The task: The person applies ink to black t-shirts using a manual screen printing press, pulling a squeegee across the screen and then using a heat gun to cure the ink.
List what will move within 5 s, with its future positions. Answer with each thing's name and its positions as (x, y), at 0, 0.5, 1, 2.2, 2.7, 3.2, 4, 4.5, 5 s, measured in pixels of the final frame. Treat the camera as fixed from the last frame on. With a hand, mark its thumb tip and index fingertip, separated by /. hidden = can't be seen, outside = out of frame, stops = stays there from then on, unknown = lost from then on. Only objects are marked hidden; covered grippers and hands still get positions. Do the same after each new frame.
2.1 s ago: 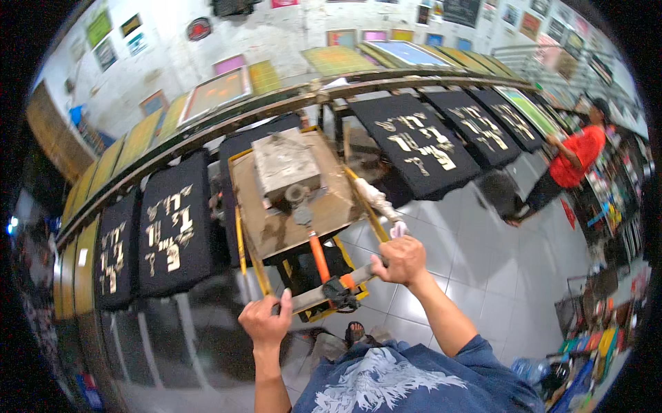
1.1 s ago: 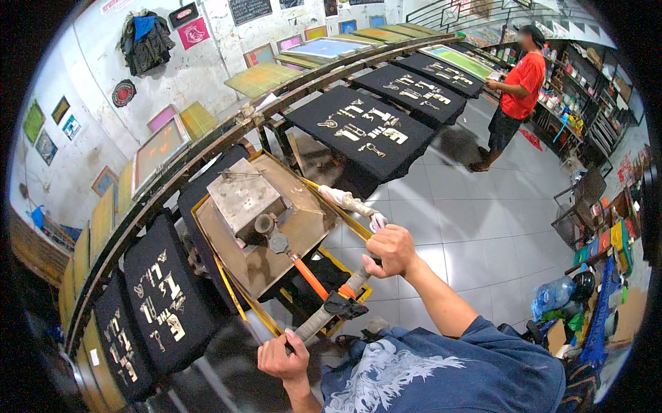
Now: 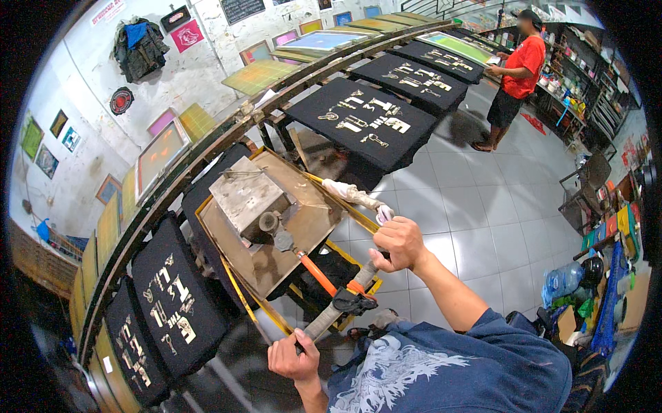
metal flash dryer on yellow cart with handlebar: (283, 241) (283, 239) (285, 240) (287, 239) (288, 238) (286, 239) (283, 239) (283, 242) (271, 280)
left hand: (296, 330)/(296, 338) (298, 329)/(300, 339) (301, 328)/(304, 338) (304, 326)/(306, 337) (302, 324)/(306, 336) (300, 327)/(303, 338) (290, 328)/(296, 339) (291, 328)/(296, 339) (276, 362)/(280, 370)
right hand: (371, 251)/(384, 247) (375, 250)/(390, 246) (380, 249)/(393, 243) (382, 242)/(397, 240) (383, 243)/(397, 240) (379, 246)/(393, 244) (370, 246)/(385, 244) (370, 242)/(385, 240) (358, 289)/(377, 285)

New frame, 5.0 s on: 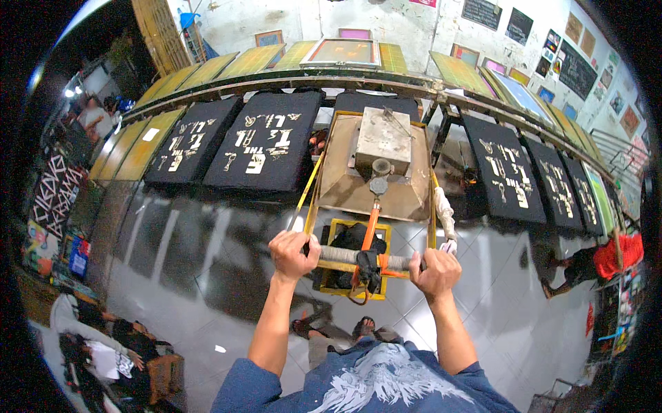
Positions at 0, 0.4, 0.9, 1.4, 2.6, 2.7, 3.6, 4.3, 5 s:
metal flash dryer on yellow cart with handlebar: (378, 186) (348, 176) (321, 165) stops
left hand: (312, 237)/(306, 245) (284, 233)/(280, 241) (250, 205)/(247, 212) (262, 205)/(257, 213) (261, 207)/(254, 216) stops
right hand: (415, 252)/(426, 263) (393, 243)/(407, 253) (341, 231)/(354, 246) (360, 229)/(370, 241) (357, 230)/(368, 242) stops

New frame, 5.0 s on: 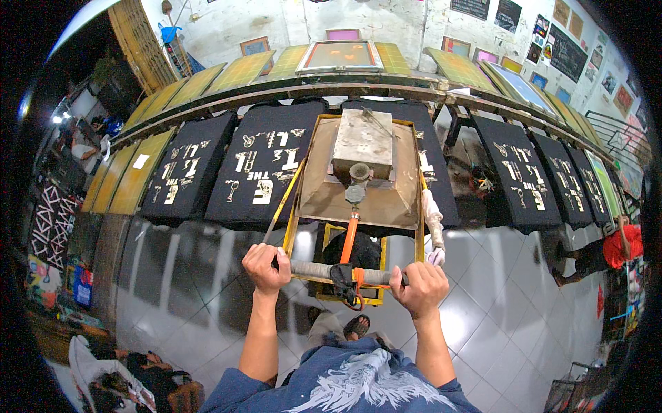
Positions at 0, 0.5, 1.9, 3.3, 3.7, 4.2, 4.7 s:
metal flash dryer on yellow cart with handlebar: (355, 193) (355, 194) (314, 208) (262, 140) (264, 142) (262, 145) (263, 156)
left hand: (280, 249)/(274, 261) (279, 248)/(273, 261) (236, 251)/(231, 261) (219, 193)/(215, 202) (218, 196)/(213, 206) (208, 199)/(209, 209) (205, 197)/(206, 207)
right hand: (396, 267)/(410, 280) (395, 267)/(409, 280) (334, 289)/(347, 303) (303, 185)/(313, 193) (304, 187)/(313, 195) (293, 191)/(307, 201) (323, 190)/(335, 179)

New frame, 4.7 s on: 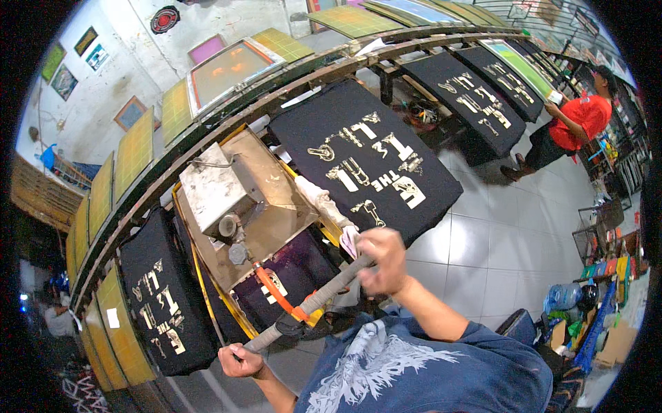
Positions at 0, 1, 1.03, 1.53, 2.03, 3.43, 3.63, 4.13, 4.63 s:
left hand: (230, 345)/(238, 349) (230, 344)/(239, 348) (230, 343)/(239, 348) (230, 343)/(238, 348) (230, 344)/(238, 348) (228, 343)/(236, 347) (229, 344)/(236, 347) (236, 342)/(243, 347) (240, 337)/(244, 344)
right hand: (356, 263)/(362, 244) (404, 216)/(421, 196) (405, 217)/(421, 196) (404, 217)/(419, 198) (406, 215)/(424, 190) (420, 202)/(423, 186) (409, 212)/(409, 191) (406, 205)/(408, 185) (313, 290)/(324, 273)

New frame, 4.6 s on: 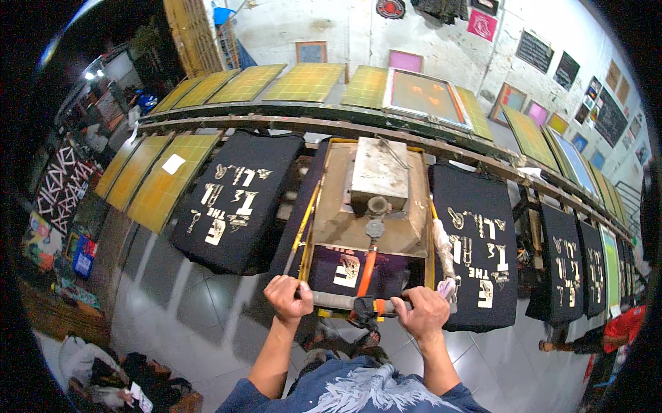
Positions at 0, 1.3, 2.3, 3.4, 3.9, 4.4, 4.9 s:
metal flash dryer on yellow cart with handlebar: (374, 227) (310, 249) (299, 232) (296, 214) (301, 213) (311, 216) (308, 215)
left hand: (305, 283)/(299, 290) (270, 295)/(264, 303) (258, 258)/(252, 263) (234, 250)/(230, 261) (235, 255)/(231, 265) (210, 328)/(231, 324) (216, 305)/(216, 301)
right hand: (393, 299)/(409, 295) (374, 297)/(386, 306) (354, 265)/(371, 263) (326, 280)/(334, 293) (328, 284)/(334, 293) (339, 275)/(346, 294) (338, 268)/(348, 281)

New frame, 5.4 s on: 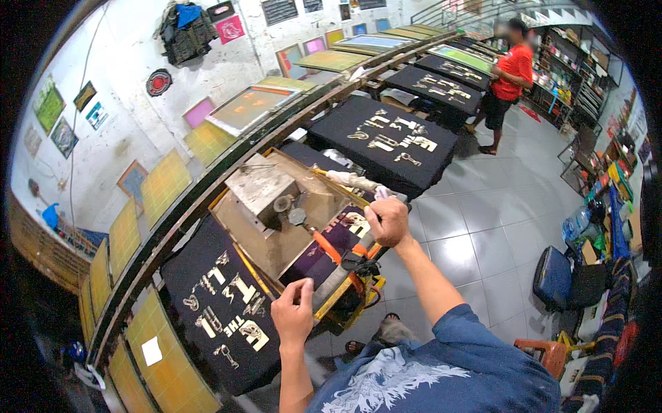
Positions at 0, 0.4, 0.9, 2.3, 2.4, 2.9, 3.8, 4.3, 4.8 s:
metal flash dryer on yellow cart with handlebar: (297, 217) (296, 217) (296, 218) (296, 218) (295, 218) (295, 218) (297, 218) (324, 246) (319, 278)
left hand: (308, 282)/(304, 279) (315, 292)/(308, 294) (296, 296)/(298, 303) (292, 295)/(295, 303) (292, 294)/(296, 302) (290, 295)/(294, 303) (290, 294)/(294, 303) (296, 327)/(296, 332) (247, 319)/(250, 316)
right hand: (365, 210)/(376, 218) (366, 217)/(372, 221) (361, 229)/(371, 229) (359, 226)/(369, 225) (359, 226)/(369, 225) (355, 226)/(366, 217) (358, 215)/(372, 219) (396, 270)/(412, 279) (356, 360)/(370, 358)

